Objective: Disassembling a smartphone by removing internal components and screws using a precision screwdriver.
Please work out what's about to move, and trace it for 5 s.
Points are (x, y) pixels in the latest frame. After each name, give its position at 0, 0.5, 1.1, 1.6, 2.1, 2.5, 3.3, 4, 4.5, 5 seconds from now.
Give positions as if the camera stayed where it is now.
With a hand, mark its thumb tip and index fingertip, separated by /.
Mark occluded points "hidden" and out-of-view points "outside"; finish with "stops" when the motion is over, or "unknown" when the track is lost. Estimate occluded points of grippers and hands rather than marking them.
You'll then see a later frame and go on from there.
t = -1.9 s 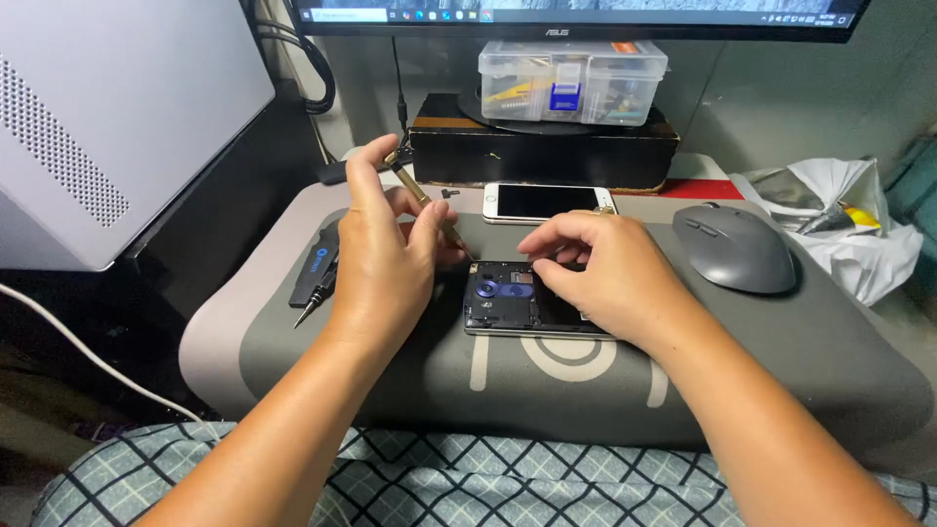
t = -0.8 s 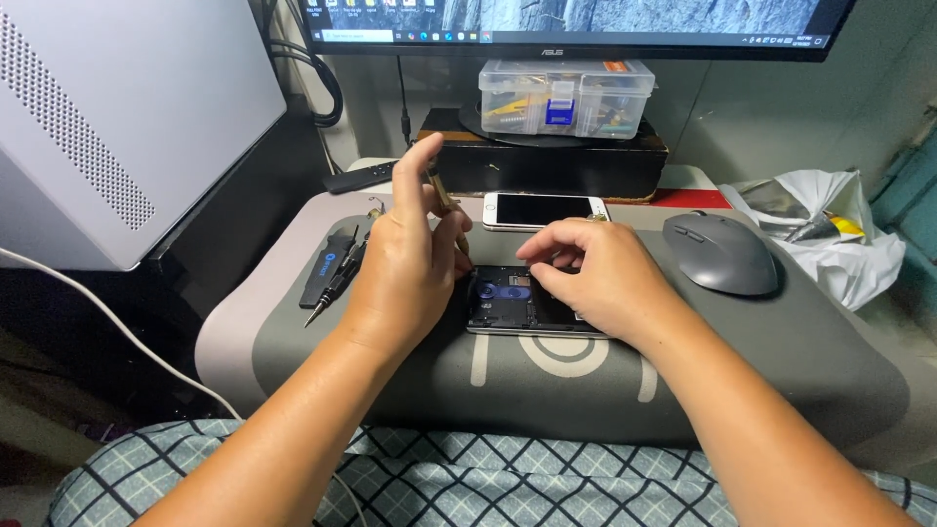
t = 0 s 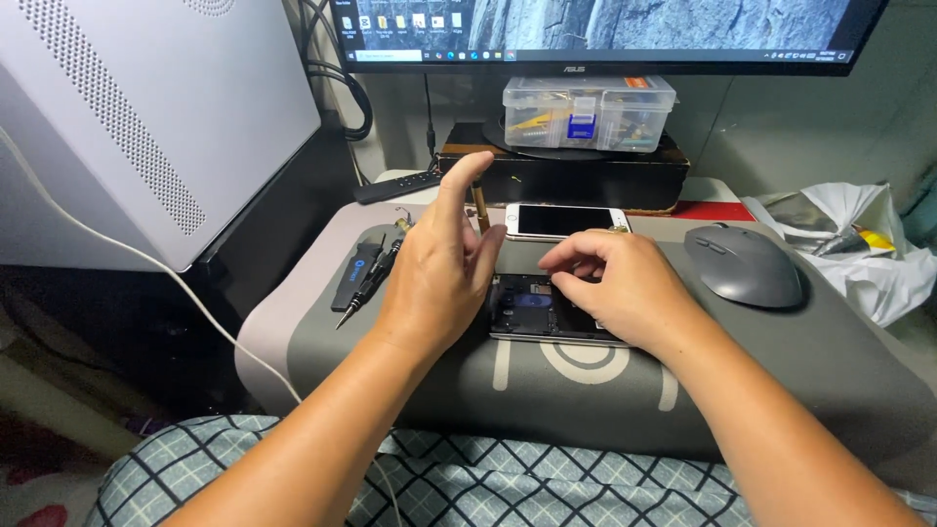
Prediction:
gold precision screwdriver: (483, 220) (490, 219) (448, 205) (414, 211) (387, 207) (474, 216) (521, 229) (534, 220) (525, 224) (522, 230)
left hand: (495, 233)/(484, 159) (495, 237)/(493, 153) (465, 216)/(453, 195) (429, 205)/(418, 203) (399, 197)/(395, 201) (494, 219)/(481, 194) (532, 231)/(502, 173) (540, 235)/(533, 165) (523, 228)/(512, 167) (521, 221)/(502, 169)

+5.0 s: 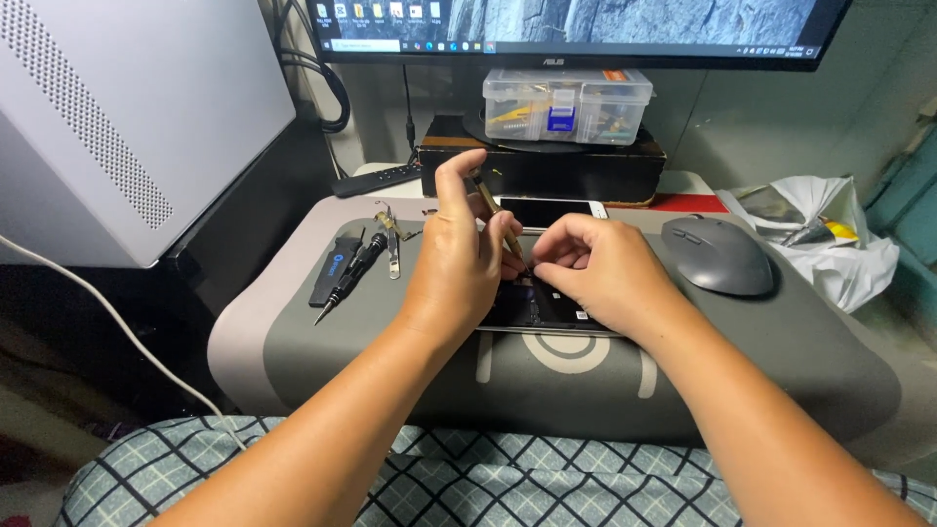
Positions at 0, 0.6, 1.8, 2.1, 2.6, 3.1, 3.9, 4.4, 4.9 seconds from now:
gold precision screwdriver: (502, 222) (518, 217) (531, 213) (528, 210) (478, 199) (393, 201) (379, 203) (452, 218) (502, 234)
left hand: (501, 213)/(481, 161) (519, 220)/(517, 145) (531, 232)/(541, 145) (530, 235)/(533, 145) (489, 212)/(451, 135) (407, 203)/(392, 193) (388, 198)/(378, 194) (464, 222)/(433, 174) (512, 238)/(483, 173)

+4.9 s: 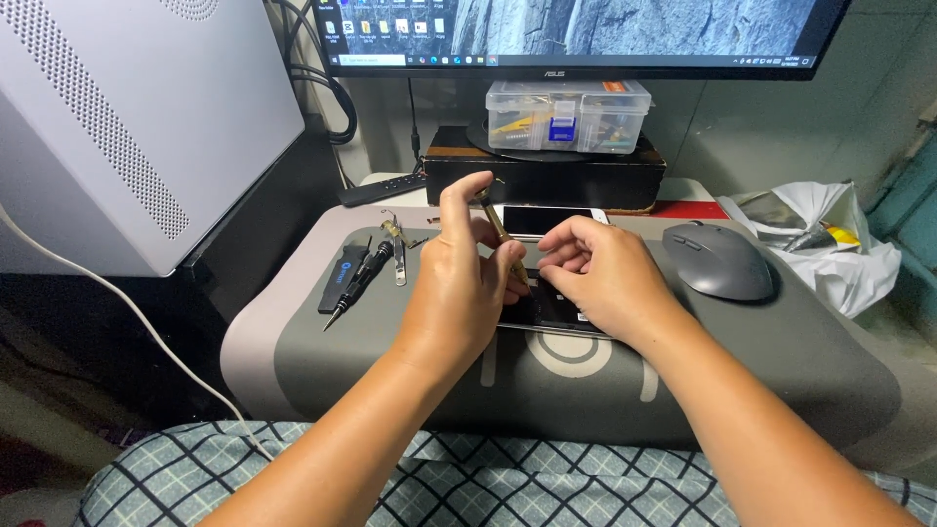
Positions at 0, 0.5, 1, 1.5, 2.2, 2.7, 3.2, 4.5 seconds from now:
gold precision screwdriver: (505, 240) (542, 235) (542, 231) (539, 232) (477, 212) (403, 208) (384, 215) (402, 232)
left hand: (515, 244)/(486, 181) (539, 250)/(551, 175) (528, 255)/(555, 170) (532, 259)/(551, 176) (495, 231)/(471, 166) (424, 211)/(406, 199) (404, 215)/(381, 201) (412, 231)/(404, 214)

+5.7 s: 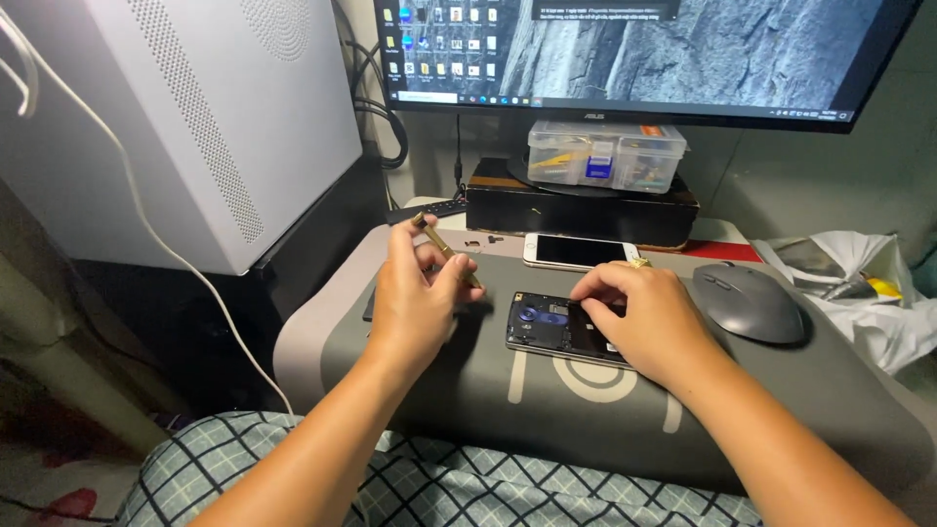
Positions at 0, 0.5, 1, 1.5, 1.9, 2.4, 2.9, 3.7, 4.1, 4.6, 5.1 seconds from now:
gold precision screwdriver: (449, 256) (477, 274) (467, 277) (459, 275) (462, 276) (460, 274) (462, 267) (463, 263) (500, 257) (502, 255) (494, 256)
left hand: (458, 256)/(434, 223) (486, 280)/(452, 218) (471, 275)/(433, 225) (465, 270)/(424, 227) (465, 271)/(427, 226) (465, 271)/(425, 226) (467, 264)/(431, 214) (470, 265)/(443, 212) (500, 269)/(517, 203) (505, 263)/(517, 201) (492, 268)/(500, 200)
right hand: (591, 303)/(578, 298) (592, 303)/(578, 298) (589, 304)/(579, 293) (602, 314)/(595, 298) (566, 315)/(549, 271) (595, 316)/(638, 297) (607, 320)/(585, 298) stops

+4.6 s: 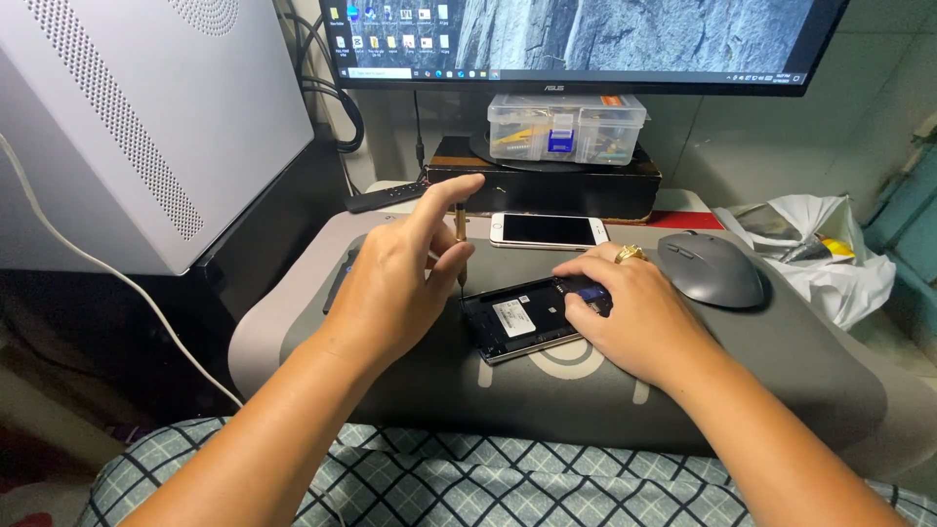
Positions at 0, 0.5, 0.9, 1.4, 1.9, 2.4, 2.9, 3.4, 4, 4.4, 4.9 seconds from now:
gold precision screwdriver: (461, 237) (454, 239) (445, 244) (395, 216) (380, 213) (427, 241) (454, 253) (462, 252) (466, 253) (469, 252) (483, 249)
left hand: (466, 246)/(474, 180) (452, 252)/(456, 179) (449, 264)/(438, 174) (409, 220)/(393, 207) (390, 206)/(375, 200) (438, 248)/(402, 182) (462, 255)/(439, 193) (472, 262)/(457, 195) (477, 262)/(462, 198) (476, 260)/(467, 195) (491, 266)/(494, 203)

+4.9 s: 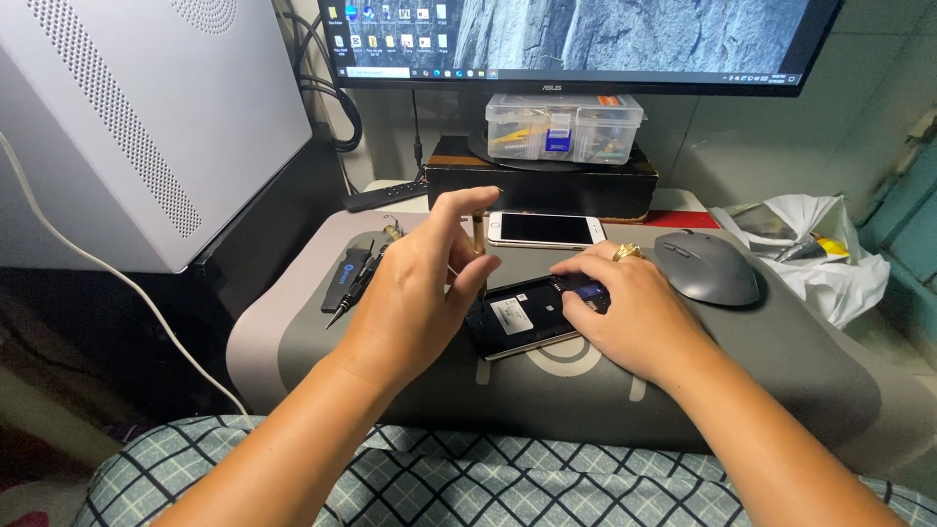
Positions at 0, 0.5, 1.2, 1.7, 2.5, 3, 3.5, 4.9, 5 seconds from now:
gold precision screwdriver: (480, 247) (481, 246) (473, 247) (447, 226) (390, 213) (424, 257) (421, 269) (463, 252) (462, 249)
left hand: (489, 264)/(491, 201) (476, 266)/(491, 193) (477, 278)/(477, 185) (458, 252)/(423, 160) (407, 218)/(394, 209) (436, 259)/(410, 220) (429, 277)/(391, 211) (464, 270)/(472, 196) (455, 268)/(468, 188)
right hand: (569, 296)/(552, 277) (569, 294)/(552, 275) (571, 296)/(553, 275) (572, 296)/(553, 277) (568, 297)/(556, 276) (535, 343)/(537, 282) stops

